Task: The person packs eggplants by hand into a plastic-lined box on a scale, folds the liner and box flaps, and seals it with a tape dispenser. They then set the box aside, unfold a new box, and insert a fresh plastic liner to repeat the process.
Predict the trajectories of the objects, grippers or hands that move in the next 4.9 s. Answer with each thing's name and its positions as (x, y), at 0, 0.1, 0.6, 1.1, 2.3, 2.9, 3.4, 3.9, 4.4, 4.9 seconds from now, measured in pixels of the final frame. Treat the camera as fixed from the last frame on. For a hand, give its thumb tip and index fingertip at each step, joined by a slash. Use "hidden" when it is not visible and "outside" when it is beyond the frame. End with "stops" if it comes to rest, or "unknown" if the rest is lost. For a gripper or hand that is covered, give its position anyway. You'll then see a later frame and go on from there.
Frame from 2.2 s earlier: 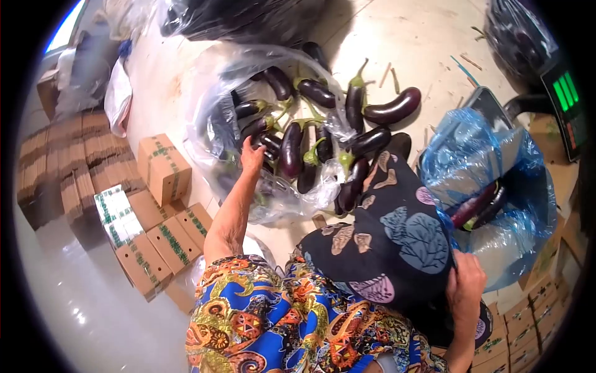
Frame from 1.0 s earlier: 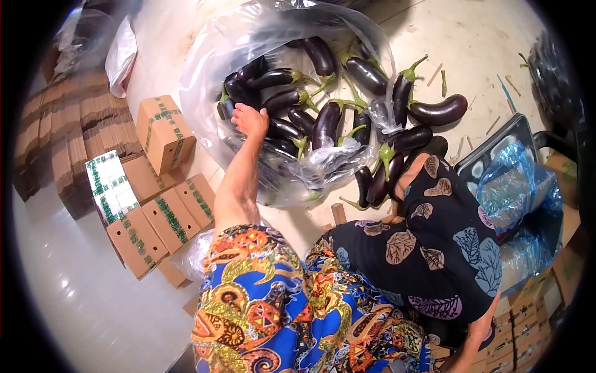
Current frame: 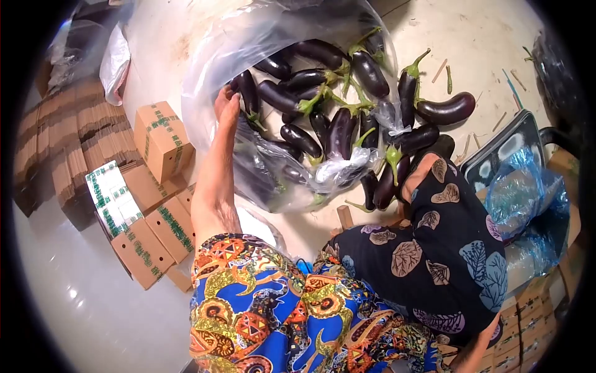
plump dark eggplant: (273, 65) (273, 65) (289, 53) (370, 162) (532, 278) (533, 288) (520, 259) (513, 249) (507, 243) (500, 240)
left hand: (236, 95)/(231, 86) (240, 89)/(235, 77) (277, 57)/(275, 61) (306, 136)/(348, 142) (537, 254)/(532, 227) (521, 259)/(523, 235) (523, 246)/(521, 233) (524, 237)/(521, 230) stops
right hand: (486, 301)/(493, 292) (486, 304)/(493, 295) (488, 285)/(491, 275) (483, 292)/(495, 265) (547, 244)/(539, 227) (535, 237)/(531, 227) (540, 223)/(530, 227) (533, 210)/(531, 201) (530, 204)/(528, 202) (520, 204)/(523, 200)

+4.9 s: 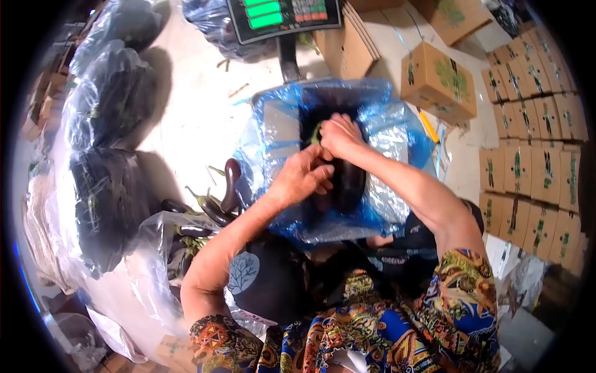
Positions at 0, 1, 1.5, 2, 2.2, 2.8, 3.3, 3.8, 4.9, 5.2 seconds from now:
reddish-purple eggplant: (322, 189) (321, 178) (321, 178) (321, 178) (321, 178) (321, 178) (325, 183) (187, 195) (222, 224) (222, 224)
blue plastic liner: (333, 160) (333, 160) (334, 159) (339, 159) (342, 158) (337, 172) (333, 171) (292, 190) (294, 168) (269, 186)
left hand: (331, 169)/(331, 165) (314, 154)/(319, 148) (233, 139)/(238, 133) (292, 101)/(287, 91) (279, 88)/(278, 85) (229, 145)/(231, 136) (289, 166)/(288, 148) (191, 213)/(186, 179) (193, 264)/(180, 259) (193, 268)/(185, 266)
right hand: (325, 142)/(326, 133) (324, 119)/(323, 117) (412, 94)/(412, 91) (396, 101)/(393, 93) (400, 87)/(397, 85) (401, 124)/(400, 99) (315, 148)/(316, 147) (321, 127)/(308, 112) (287, 90)/(277, 61) (273, 125)/(258, 110)

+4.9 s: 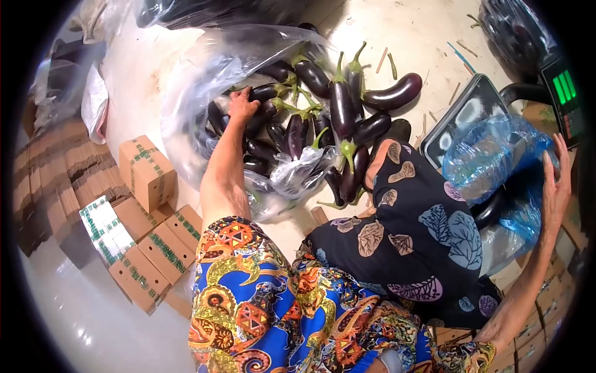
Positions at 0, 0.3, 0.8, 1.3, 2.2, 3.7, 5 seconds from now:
plump dark eggplant: (489, 210) (489, 210) hidden hidden hidden (497, 200) (498, 202)
long dark eggplant: hidden hidden hidden (213, 116) (215, 111) (490, 185) (506, 191)
slender curved eggplant: (262, 92) (261, 97) (242, 102) hidden hidden hidden hidden
clear plastic bag of eggplants: (253, 126) (253, 126) (248, 123) (240, 136) (246, 130) hidden hidden
blue plastic liner: (498, 182) (498, 181) (496, 168) (494, 172) (498, 169) (507, 193) (516, 191)
left hand: (257, 104)/(247, 87) (255, 107)/(246, 97) (223, 110)/(226, 108) (166, 124)/(156, 128) (227, 121)/(205, 114) (507, 187)/(524, 156) (541, 146)/(543, 95)
right hand: (547, 156)/(557, 137) (540, 169)/(543, 148) (516, 175)/(516, 156) (508, 176)/(508, 160) (500, 194)/(501, 181) (486, 215)/(494, 198) (539, 211)/(553, 202)

